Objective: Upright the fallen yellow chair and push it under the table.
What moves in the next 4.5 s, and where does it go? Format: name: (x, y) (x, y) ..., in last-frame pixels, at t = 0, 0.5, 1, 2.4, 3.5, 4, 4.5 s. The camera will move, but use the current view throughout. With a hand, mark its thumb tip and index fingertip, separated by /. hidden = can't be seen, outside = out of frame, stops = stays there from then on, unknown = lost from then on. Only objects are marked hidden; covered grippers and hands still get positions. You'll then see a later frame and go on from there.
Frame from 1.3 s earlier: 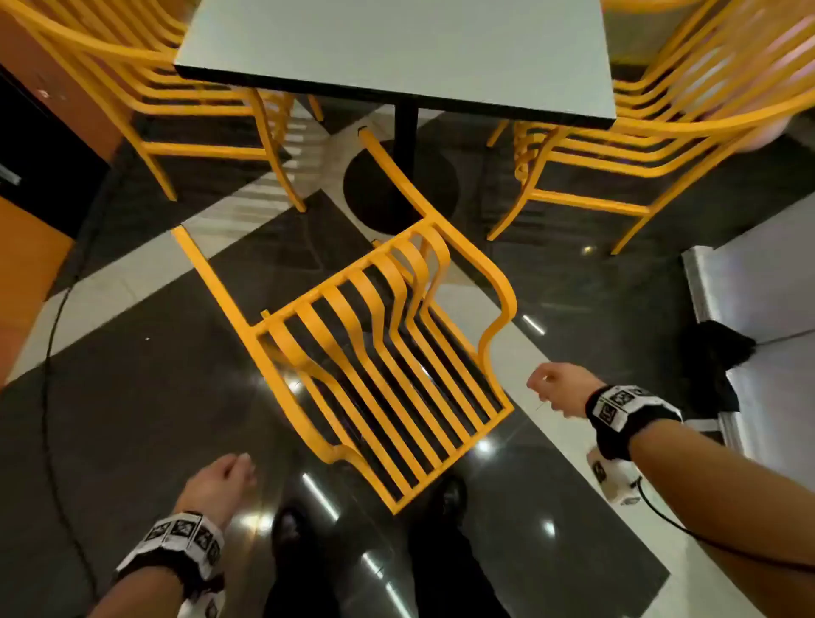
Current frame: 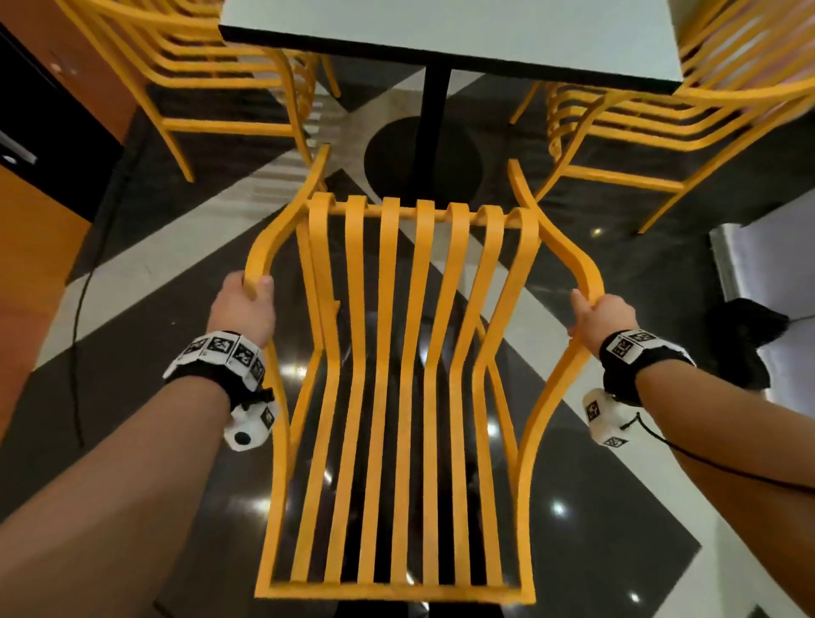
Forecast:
yellow slatted armchair: (407, 370) (407, 358) (419, 342) (425, 165) (413, 103) (456, 101) (549, 104)
left hand: (263, 273)/(249, 279) (340, 490)/(321, 480) (333, 506)/(339, 512) (343, 215)/(324, 212) (375, 133)/(362, 142) (416, 175)/(421, 119) unknown

